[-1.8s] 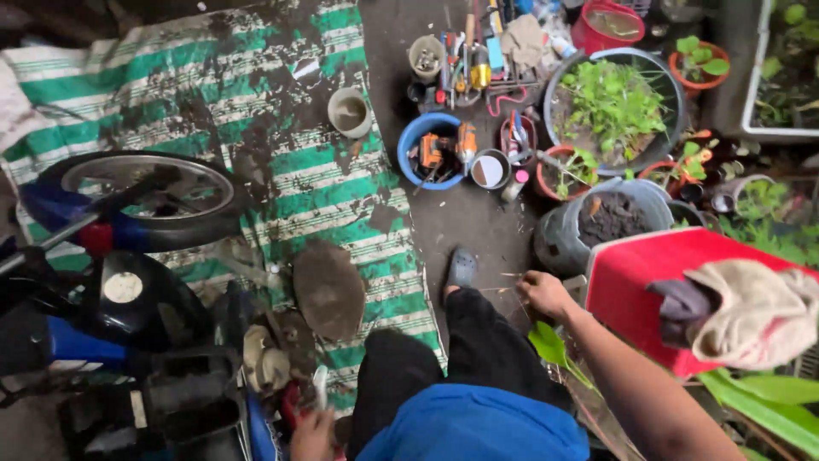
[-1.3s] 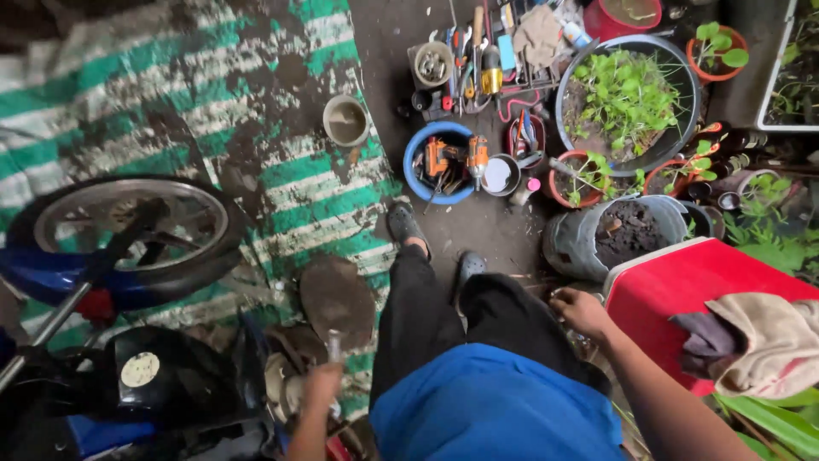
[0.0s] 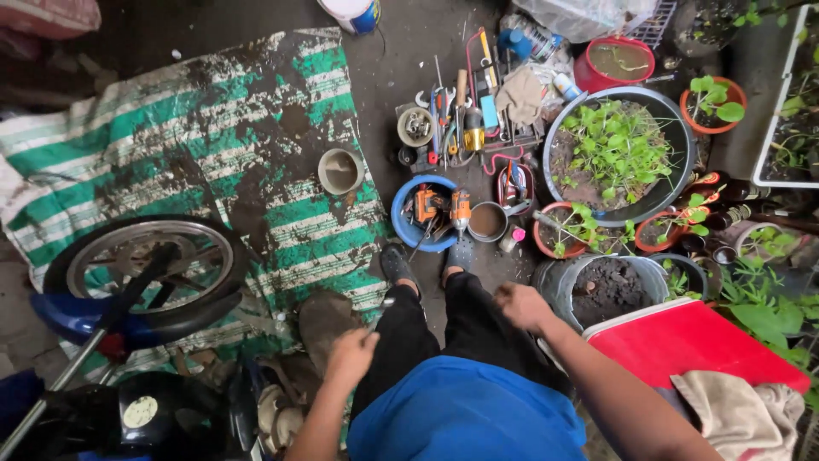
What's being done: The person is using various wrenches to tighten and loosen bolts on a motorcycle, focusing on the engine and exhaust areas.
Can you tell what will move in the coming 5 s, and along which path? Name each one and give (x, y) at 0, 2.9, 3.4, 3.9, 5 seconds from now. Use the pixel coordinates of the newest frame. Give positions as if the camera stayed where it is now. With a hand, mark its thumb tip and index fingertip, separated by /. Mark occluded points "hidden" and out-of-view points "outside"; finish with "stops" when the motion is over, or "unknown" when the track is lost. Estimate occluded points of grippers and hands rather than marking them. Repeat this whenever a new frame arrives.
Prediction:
silver combination wrench: hidden hidden hidden (424, 297) (411, 385)
long offset ring wrench: hidden (497, 121) (497, 117) (497, 158) (386, 373)
right hand: (494, 298)/(496, 296) (493, 131)/(498, 128) (500, 130)/(506, 123) (498, 188)/(495, 183) (401, 361)/(432, 364)

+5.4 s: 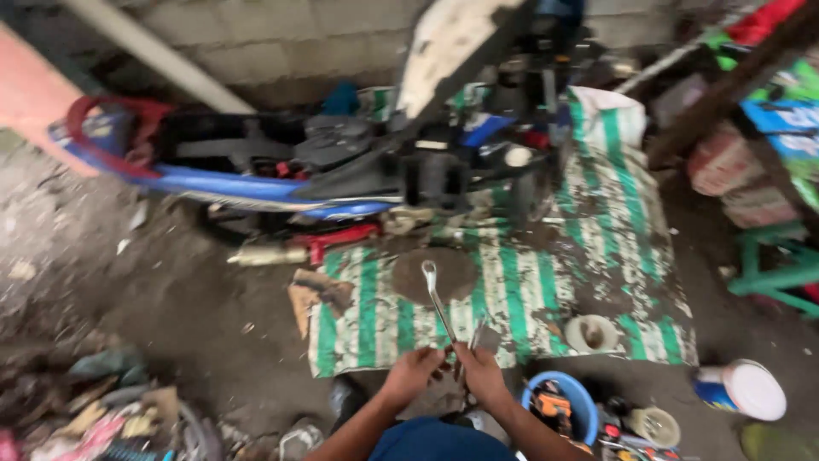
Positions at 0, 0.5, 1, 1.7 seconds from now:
silver combination wrench: (471, 346) (308, 307) (174, 259) (122, 141)
long offset ring wrench: (443, 314) (280, 255) (118, 240) (3, 195)
left hand: (441, 351)/(445, 365) (243, 295)/(260, 293) (133, 258)/(108, 273) outside/(4, 210)
right hand: (458, 343)/(457, 366) (291, 296)/(284, 298) (154, 268)/(168, 285) (115, 145)/(123, 149)

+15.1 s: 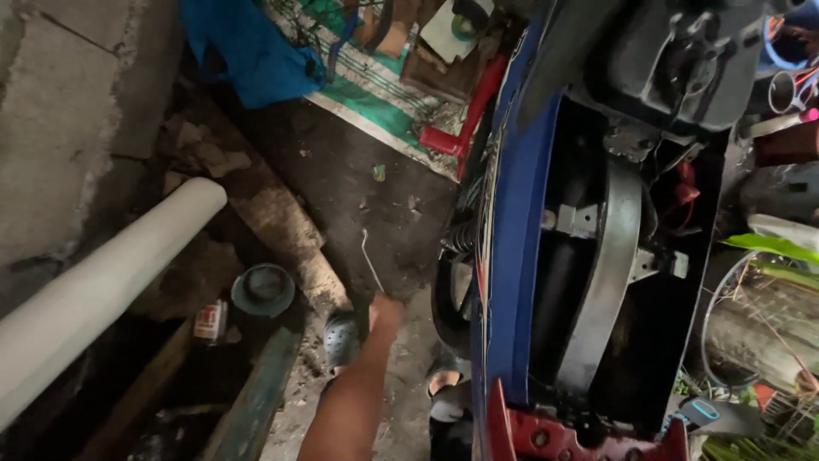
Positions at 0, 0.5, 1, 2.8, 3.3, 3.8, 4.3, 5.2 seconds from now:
silver combination wrench: hidden hidden outside outside outside outside outside (661, 104)
long offset ring wrench: (375, 275) (376, 293) (379, 328) outside outside outside outside (655, 103)

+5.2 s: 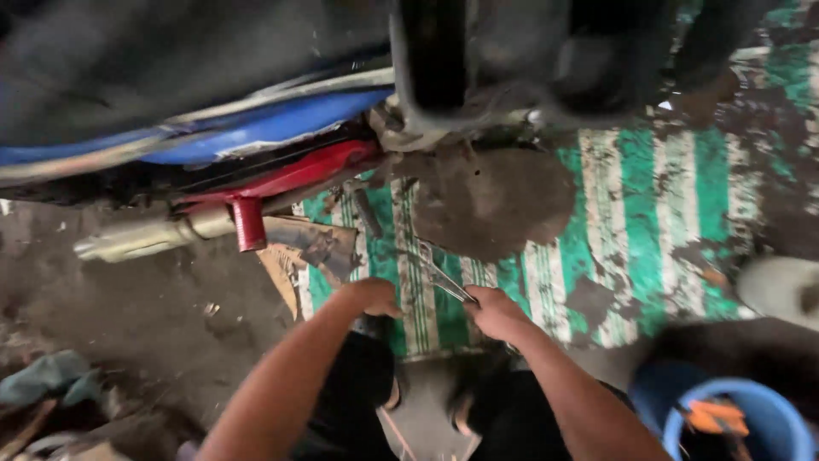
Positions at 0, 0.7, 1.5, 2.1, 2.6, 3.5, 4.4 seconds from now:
silver combination wrench: (458, 293) (444, 352) (452, 350) (450, 354) (453, 349) (466, 315) (501, 256)
long offset ring wrench: (456, 286) (435, 346) (444, 341) (441, 345) (444, 341) (462, 306) (503, 247)
left hand: (406, 312)/(385, 307) (409, 188)/(415, 181) (411, 192)/(409, 175) (398, 185)/(391, 165) (416, 203)/(415, 199) (447, 236)/(446, 229) (437, 229)/(428, 221)
right hand: (465, 311)/(467, 314) (473, 360)/(464, 358) (498, 368)/(463, 347) (491, 377)/(464, 351) (496, 371)/(466, 344) (489, 331)/(485, 333) (506, 268)/(510, 246)

